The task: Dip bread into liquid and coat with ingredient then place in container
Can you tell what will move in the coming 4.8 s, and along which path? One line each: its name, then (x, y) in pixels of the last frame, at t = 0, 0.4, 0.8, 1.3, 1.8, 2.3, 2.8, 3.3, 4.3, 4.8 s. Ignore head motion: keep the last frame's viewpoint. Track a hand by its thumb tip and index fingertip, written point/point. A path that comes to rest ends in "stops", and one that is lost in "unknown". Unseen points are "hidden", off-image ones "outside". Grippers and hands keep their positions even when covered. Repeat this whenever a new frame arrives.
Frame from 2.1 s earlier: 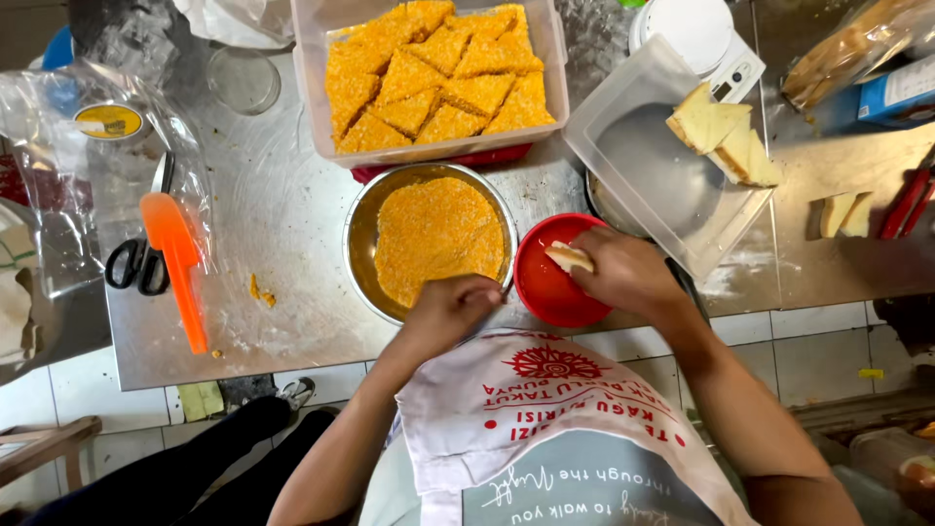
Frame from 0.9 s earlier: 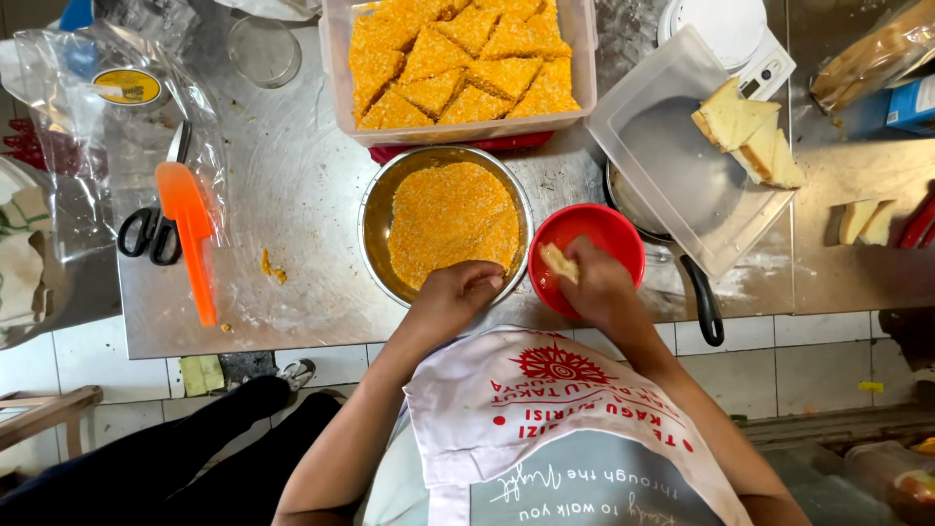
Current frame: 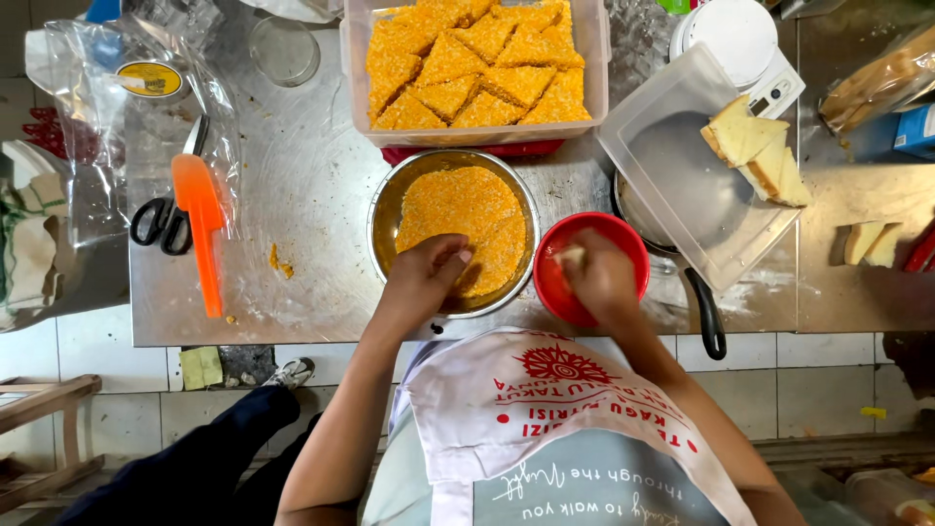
triangular bread slice: (570, 259) (586, 270) (618, 259) (692, 231) (541, 212) (469, 211) (470, 204) (470, 212) hidden hidden
left hand: (465, 252)/(467, 241) (469, 250)/(467, 235) (486, 252)/(488, 228) (485, 254)/(494, 234) (456, 286)/(413, 215) (480, 244)/(435, 187) (482, 223)/(439, 177) (487, 236)/(456, 198) (483, 250)/(487, 227) (432, 228)/(416, 197)
right hand: (560, 265)/(566, 246) (582, 279)/(590, 231) (612, 268)/(615, 246) (695, 238)/(717, 218) (545, 241)/(559, 200) (581, 250)/(588, 220) (593, 259)/(593, 238) (593, 264)/(590, 248) (600, 260)/(596, 249) (604, 258)/(598, 246)

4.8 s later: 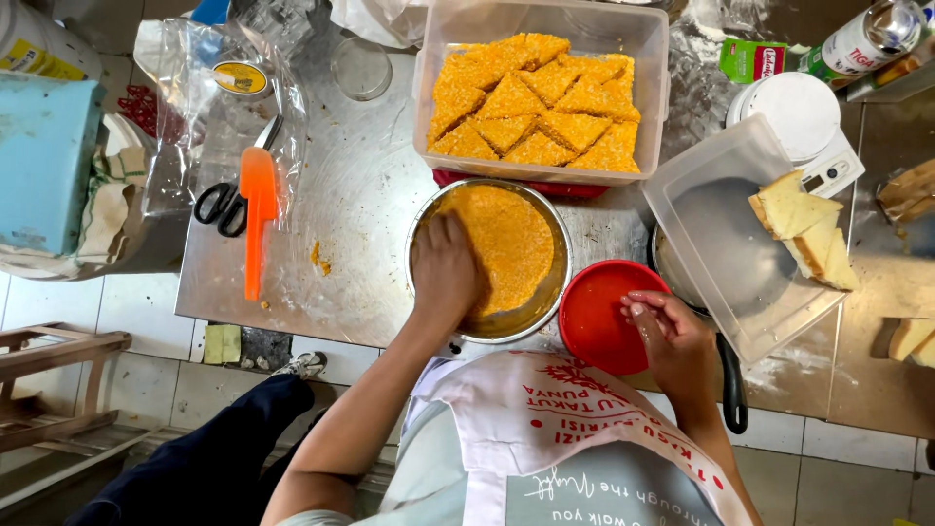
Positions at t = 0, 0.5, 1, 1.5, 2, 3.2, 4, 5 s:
triangular bread slice: hidden hidden (497, 232) (507, 254) (600, 38) (610, 66) (587, 56) (587, 56)
triangular bread slice: (785, 206) (785, 206) (785, 206) (785, 206) (785, 206) (774, 206) (646, 289) (613, 265)
left hand: (473, 248)/(462, 217) (517, 231)/(463, 188) (505, 282)/(513, 222) (502, 268)/(513, 245) (591, 46)/(611, 19) (641, 91)/(642, 68) (493, 216)/(500, 198) (562, 353)/(570, 339)
right hand: (637, 307)/(633, 294) (637, 309)/(631, 295) (640, 307)/(634, 295) (642, 308)/(636, 294) (660, 317)/(656, 303) (794, 200)/(773, 165) (651, 299)/(662, 267) (605, 284)/(622, 250)

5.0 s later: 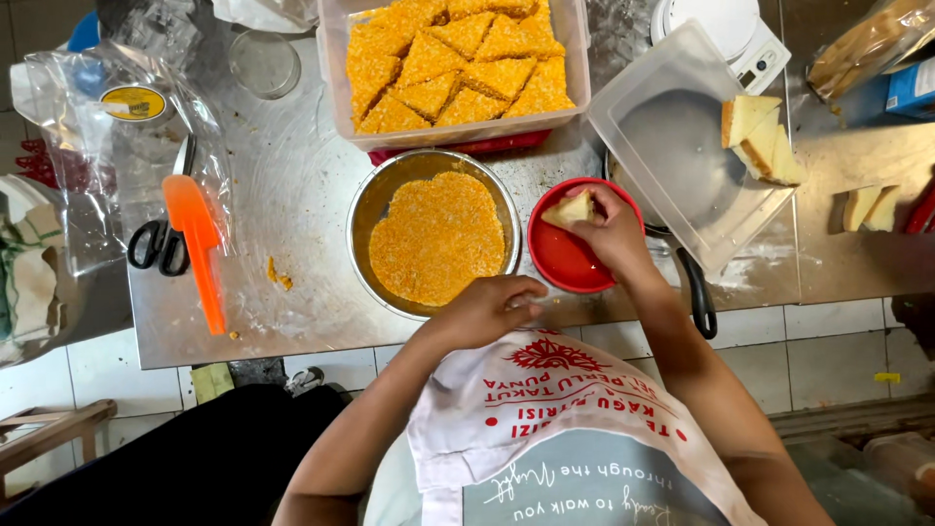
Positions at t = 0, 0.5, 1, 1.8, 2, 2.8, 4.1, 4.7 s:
triangular bread slice: (568, 210) (545, 242) (568, 224) (551, 240) (549, 252) (616, 202) (441, 216) (448, 217)
left hand: (536, 309)/(542, 293) (553, 304)/(556, 290) (510, 276)/(515, 260) (455, 249)/(456, 234) (451, 246)/(449, 228) (457, 248)/(448, 212) (463, 271)/(412, 216) (465, 260)/(427, 235)
right hand: (565, 230)/(574, 193) (547, 246)/(553, 223) (566, 234)/(572, 210) (559, 256)/(561, 227) (550, 266)/(553, 243) (611, 214)/(639, 189) (574, 226)/(572, 213) (574, 231)/(572, 221)

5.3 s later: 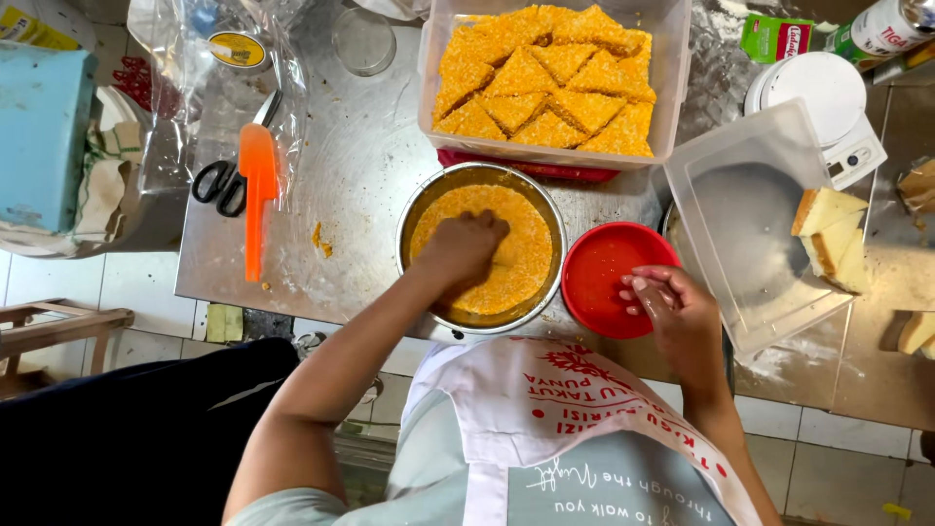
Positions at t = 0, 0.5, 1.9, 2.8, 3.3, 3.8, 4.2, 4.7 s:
triangular bread slice: (500, 245) (507, 244) hidden (518, 243) (485, 209) (494, 214) (500, 217) (509, 222)
left hand: (491, 255)/(504, 226) (539, 270)/(538, 270) (519, 258)/(514, 196) (518, 265)/(525, 231) (515, 304)/(511, 309) (500, 259)/(506, 246) (503, 230)/(468, 182) (511, 247)/(506, 214)
right hand: (637, 280)/(636, 269) (629, 285)/(628, 275) (632, 289)/(631, 279) (604, 288)/(602, 278) (594, 302)/(596, 290) stops

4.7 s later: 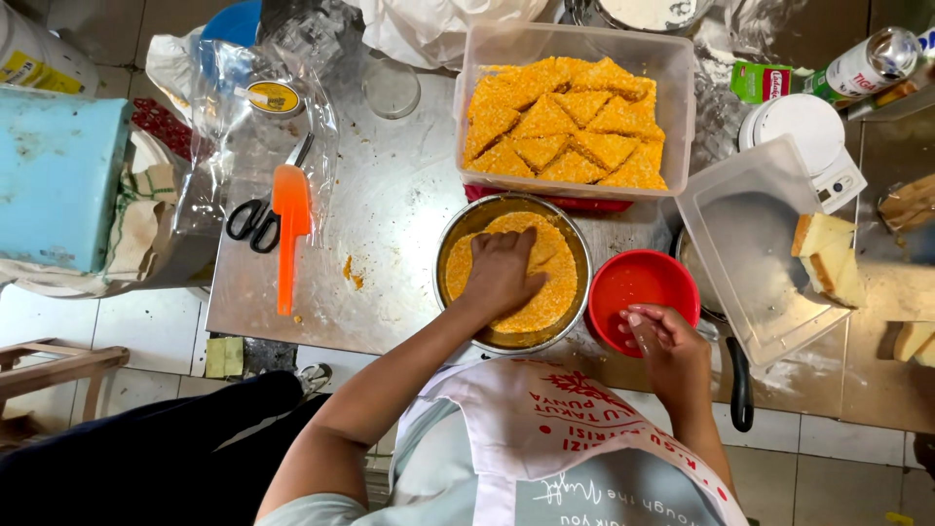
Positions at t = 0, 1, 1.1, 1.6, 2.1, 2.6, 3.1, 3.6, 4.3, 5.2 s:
triangular bread slice: (539, 248) (520, 64) (522, 62) (525, 70) (516, 73) (506, 77) stops
triangular bread slice: (820, 234) (820, 234) (820, 234) (820, 234) (820, 234) (817, 240) (677, 277) (608, 298) (610, 297) (630, 286)
shallow clear plastic container: (764, 250) (764, 250) (764, 250) (764, 250) (764, 250) (764, 250) (784, 233) (783, 244) stops
left hand: (543, 272)/(535, 241) (512, 76)/(507, 57) (519, 69)/(508, 63) (511, 75)/(515, 65) (552, 94)/(575, 59) (500, 195)/(515, 176) (465, 217)/(478, 208) (480, 244)/(492, 235) (485, 248)/(494, 240) (489, 251)/(501, 243)
right hand: (632, 319)/(631, 308) (653, 316)/(650, 307) (654, 315)/(649, 306) (658, 316)/(653, 305) (841, 269)/(833, 265) (827, 254)/(808, 209) (682, 288)/(696, 264) (613, 295)/(621, 290) (605, 308)/(617, 296) (615, 293)/(629, 278)

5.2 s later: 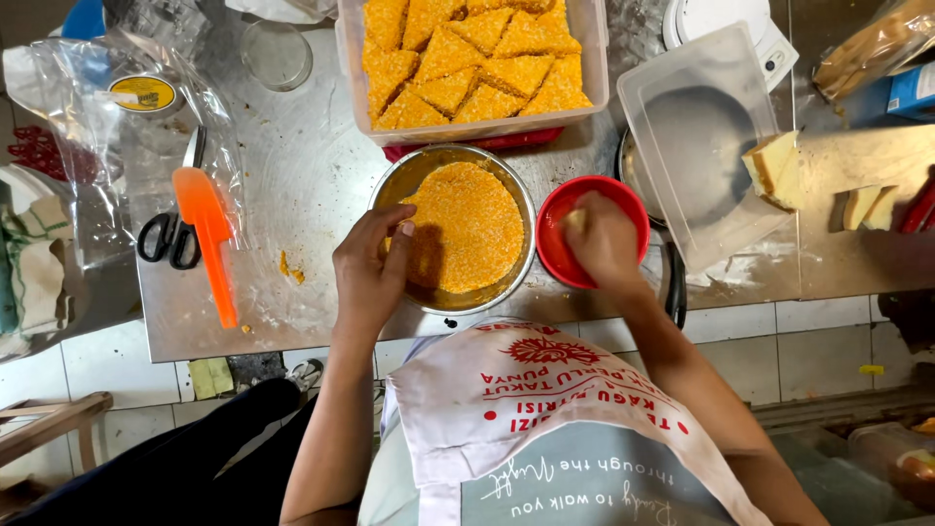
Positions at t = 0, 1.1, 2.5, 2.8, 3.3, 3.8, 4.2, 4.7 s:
triangular bread slice: (576, 221) (576, 223) (672, 233) (714, 229) (710, 232) (623, 257) (548, 242) (456, 262)
left hand: (405, 221)/(415, 210) (468, 235)/(469, 222) (466, 241)/(467, 221) (466, 242)/(470, 221) (462, 240)/(462, 219) (463, 242)/(465, 222) (436, 240)/(438, 220) (434, 203)/(427, 196)
right hand: (563, 232)/(573, 213) (564, 248)/(574, 217) (655, 223)/(662, 197) (687, 208)/(699, 151) (675, 227)/(682, 144) (607, 236)/(600, 222) (578, 207)/(571, 191) (632, 210)/(630, 189)

